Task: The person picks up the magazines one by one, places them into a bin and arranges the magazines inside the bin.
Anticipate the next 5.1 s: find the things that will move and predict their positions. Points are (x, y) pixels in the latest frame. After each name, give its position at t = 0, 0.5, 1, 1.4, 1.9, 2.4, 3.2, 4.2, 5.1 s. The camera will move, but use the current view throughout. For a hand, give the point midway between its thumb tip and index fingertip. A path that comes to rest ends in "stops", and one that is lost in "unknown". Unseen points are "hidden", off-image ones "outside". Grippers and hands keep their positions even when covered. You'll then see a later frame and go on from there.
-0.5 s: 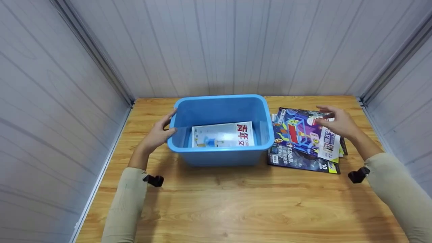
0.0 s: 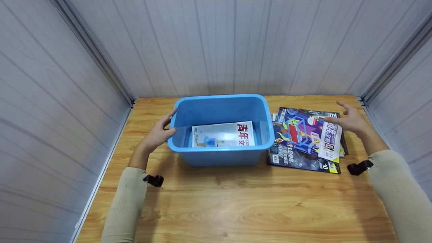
purple cartoon-cover magazine: (307, 134) (307, 134) (307, 134) (307, 134) (308, 133) (308, 133) (308, 132) (308, 127) (313, 115)
right hand: (330, 108) (327, 119) (324, 128) (325, 133) (325, 132) (326, 132) (326, 130) (324, 123) (335, 112)

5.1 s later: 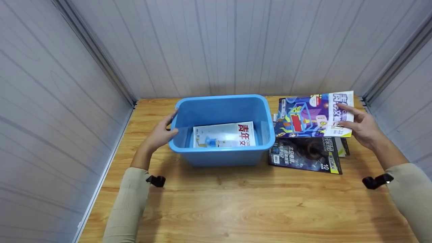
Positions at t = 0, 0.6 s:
left hand: (176, 118) (176, 137)

